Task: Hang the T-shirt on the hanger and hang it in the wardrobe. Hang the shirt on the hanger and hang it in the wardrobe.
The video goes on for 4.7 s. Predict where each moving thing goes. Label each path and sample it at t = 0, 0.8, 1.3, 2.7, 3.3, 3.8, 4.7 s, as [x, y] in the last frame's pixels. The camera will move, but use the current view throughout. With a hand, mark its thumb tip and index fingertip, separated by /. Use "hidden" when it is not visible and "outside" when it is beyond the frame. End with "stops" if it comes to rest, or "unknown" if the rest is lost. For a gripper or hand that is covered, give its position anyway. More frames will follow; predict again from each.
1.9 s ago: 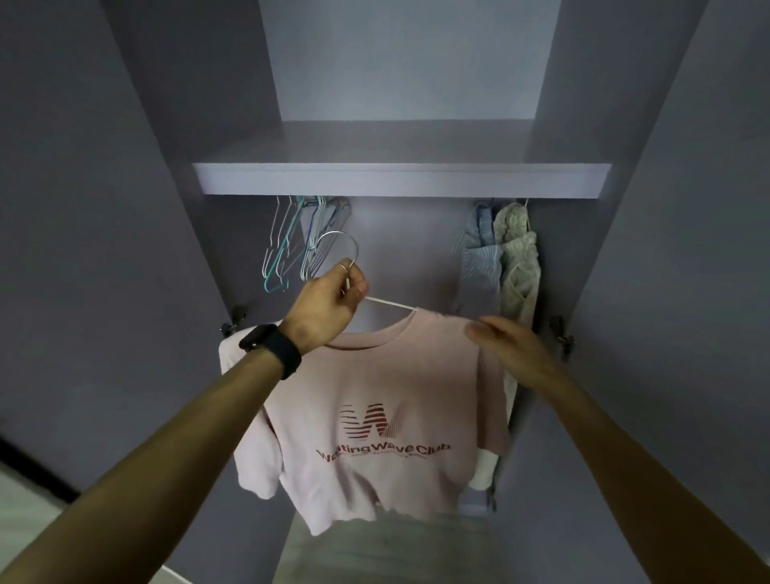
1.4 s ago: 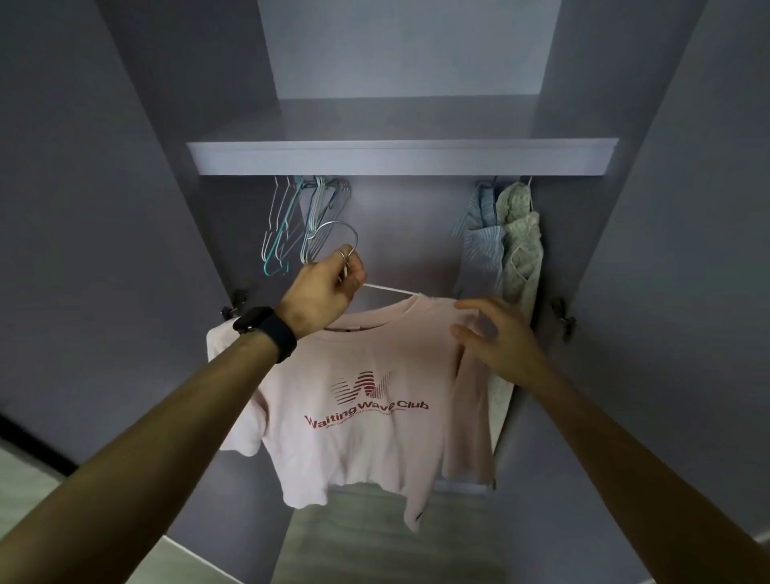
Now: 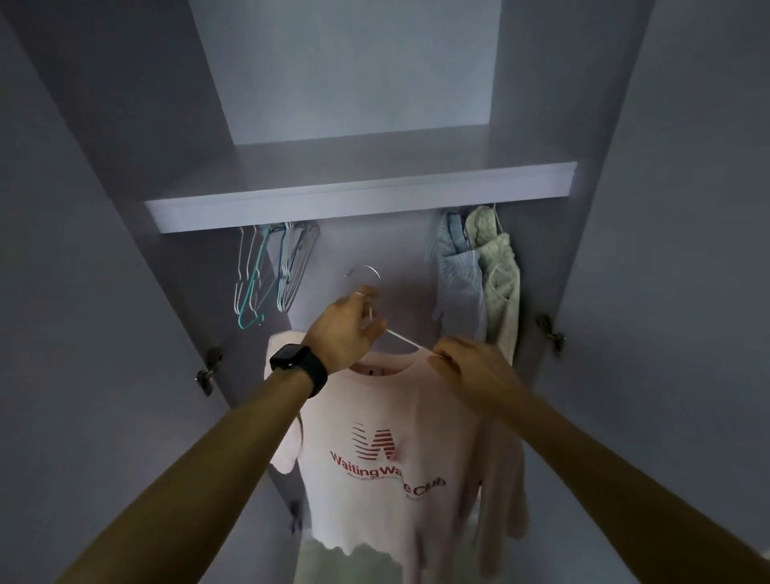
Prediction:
pink T-shirt with red logo: [391, 452] [415, 349] [413, 332] [426, 308] [427, 296] stops
white wire hanger: [383, 329] [409, 275] [424, 252] hidden hidden hidden hidden
left hand: [383, 321]/[375, 296] [352, 227]/[341, 189] [353, 224]/[344, 191] [357, 233]/[342, 190] [456, 440]/[471, 402] outside unknown
right hand: [431, 356]/[438, 360] [434, 299]/[439, 307] [437, 271]/[443, 274] [445, 293]/[447, 268] [505, 470]/[512, 443] outside unknown

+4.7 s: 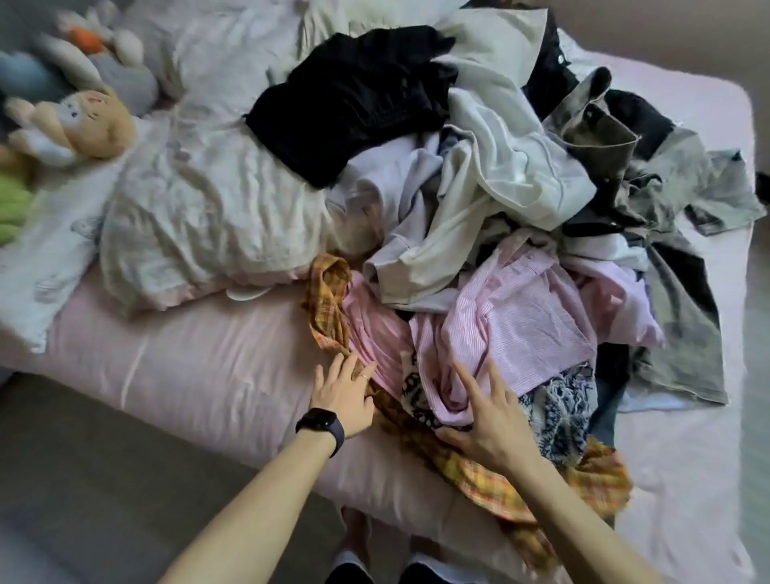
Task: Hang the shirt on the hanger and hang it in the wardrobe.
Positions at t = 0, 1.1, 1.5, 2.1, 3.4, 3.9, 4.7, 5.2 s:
pink striped button-up shirt: [517, 325] [596, 286] outside hidden hidden hidden hidden hidden
left hand: [369, 395]/[371, 358] [468, 227]/[456, 87] unknown
right hand: [435, 428]/[459, 357] [674, 44]/[682, 102] unknown

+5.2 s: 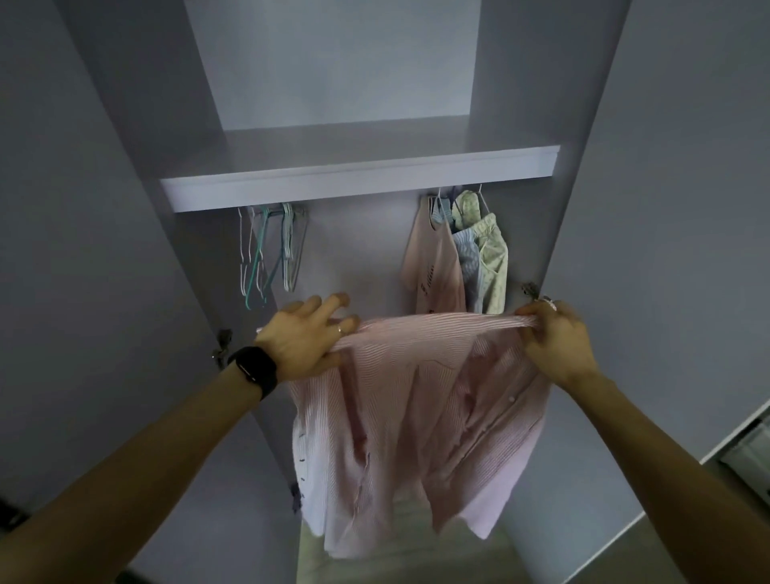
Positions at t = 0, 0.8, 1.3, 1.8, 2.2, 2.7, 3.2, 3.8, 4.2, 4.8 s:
pink striped button-up shirt: [415, 421] [422, 409] [399, 424] [346, 393] [297, 371] [243, 372] [230, 385] [308, 449] [408, 504] [459, 526]
white notched wire hanger: hidden hidden hidden hidden hidden [291, 248] [300, 239] [369, 309] [411, 369] [466, 426]
left hand: [345, 354]/[345, 324] [331, 306]/[319, 318] [405, 329]/[402, 306] [338, 308]/[330, 300] [234, 300]/[237, 277] [171, 306]/[163, 286] [172, 309]/[162, 279] [304, 375]/[300, 348] [375, 407]/[381, 402] [419, 434]/[429, 429]
right hand: [525, 330]/[519, 316] [539, 336]/[539, 340] [408, 318]/[408, 321] [352, 306]/[351, 300] [320, 275]/[319, 271] [290, 273]/[294, 283] [312, 240]/[317, 254] [428, 330]/[446, 346] [508, 420]/[514, 453] [517, 432]/[473, 419]

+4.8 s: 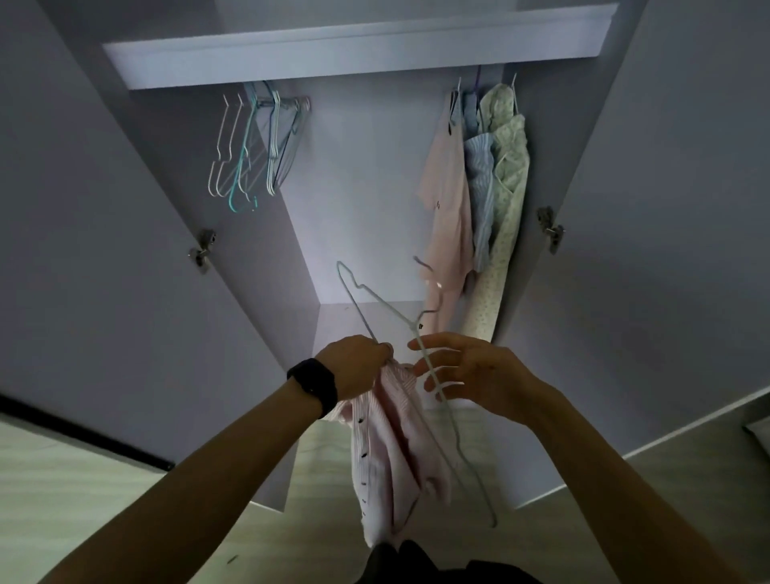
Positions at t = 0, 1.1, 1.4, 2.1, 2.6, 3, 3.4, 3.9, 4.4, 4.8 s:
pink striped button-up shirt: [391, 446] [393, 368] [390, 362] [314, 379] [355, 391] [368, 382] [363, 357] [295, 321] [292, 327] [333, 335]
white notched wire hanger: [411, 355] [491, 261] [511, 262] [461, 328] [411, 351] [404, 316] [390, 229] [310, 174] [259, 218] [296, 207]
left hand: [368, 356]/[384, 352] [252, 320]/[252, 312] [250, 282]/[250, 289] [301, 254]/[304, 256] [369, 277]/[375, 278] [376, 301]/[372, 281] [360, 216]/[366, 205] [264, 154]/[268, 136] [201, 206]/[205, 185] [253, 208]/[254, 173]
right hand: [450, 370]/[411, 349] [481, 261]/[481, 260] [491, 251]/[487, 253] [472, 304]/[490, 335] [395, 307]/[399, 332] [381, 284]/[403, 309] [462, 267]/[470, 275] [382, 284]/[390, 297] [409, 195]/[411, 206] [402, 163]/[405, 175]

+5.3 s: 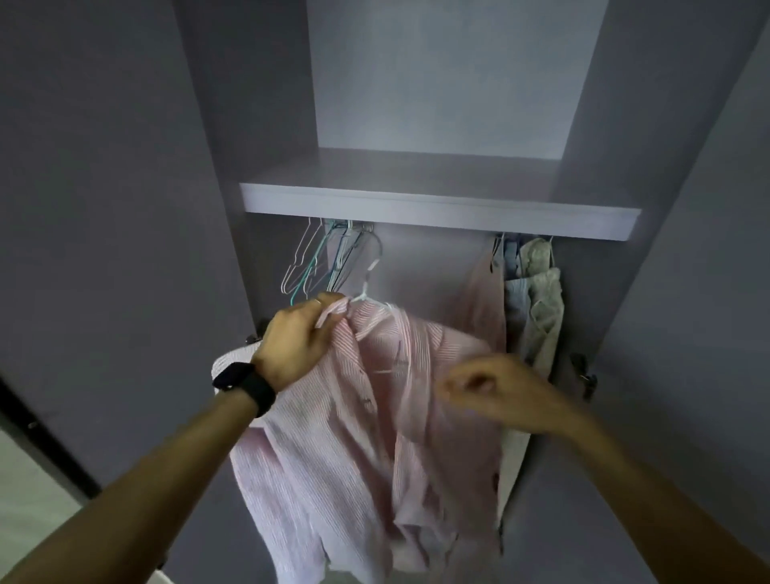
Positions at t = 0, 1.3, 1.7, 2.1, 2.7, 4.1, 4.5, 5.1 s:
pink striped button-up shirt: [373, 440] [375, 463] [366, 484] [372, 484] [391, 487] [373, 481] [383, 467] [408, 480]
white notched wire hanger: [367, 319] [379, 355] [382, 371] [380, 374] [373, 391] [377, 382] [375, 358] [402, 354]
left hand: [338, 310]/[341, 300] [319, 356]/[317, 343] [377, 359]/[371, 353] [380, 353]/[381, 351] [341, 391]/[346, 375] [385, 349]/[383, 347] [373, 331]/[371, 327] [405, 329]/[403, 330]
right hand: [439, 396]/[431, 378] [417, 364]/[425, 379] [425, 358]/[423, 362] [393, 376]/[407, 400] [406, 373]/[413, 390] [402, 366]/[400, 358] [414, 384]/[410, 371] [417, 351]/[423, 379]

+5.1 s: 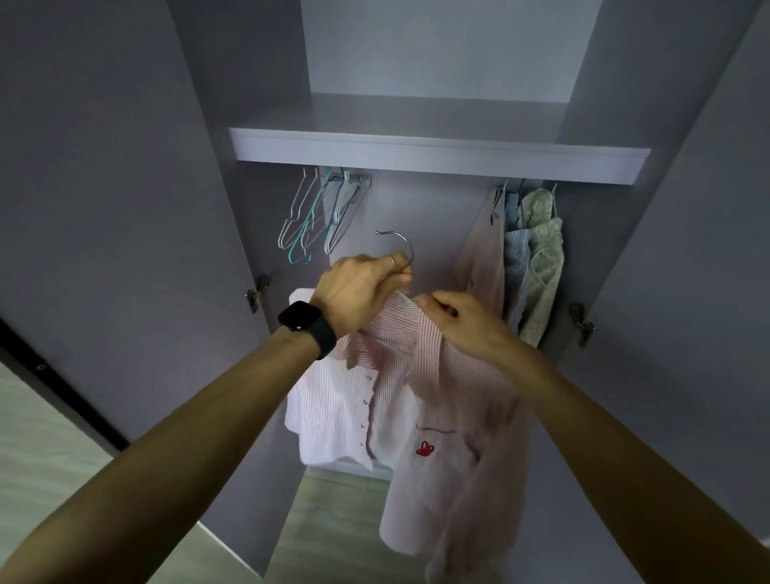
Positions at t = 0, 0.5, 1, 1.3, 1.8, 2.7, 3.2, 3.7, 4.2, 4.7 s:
pink striped button-up shirt: [409, 415] [396, 406] [403, 405] [412, 396] [413, 364] [437, 297] [447, 279] [441, 269] [434, 271] [434, 271]
white notched wire hanger: [403, 299] [378, 285] [401, 297] [400, 294] [419, 257] [464, 214] [479, 192] hidden hidden hidden
left hand: [405, 274]/[403, 275] [386, 249]/[378, 249] [404, 268]/[395, 267] [399, 265]/[392, 267] [387, 264]/[389, 247] [401, 170]/[402, 137] [402, 172]/[402, 138] [403, 181]/[402, 130] [485, 430]/[513, 404] outside
right hand: [418, 296]/[424, 322] [458, 337]/[455, 339] [465, 343]/[464, 330] [456, 330]/[461, 335] [458, 303]/[455, 308] [469, 251]/[477, 251] [483, 225]/[495, 226] [476, 249]/[479, 243] [526, 493]/[543, 476] outside

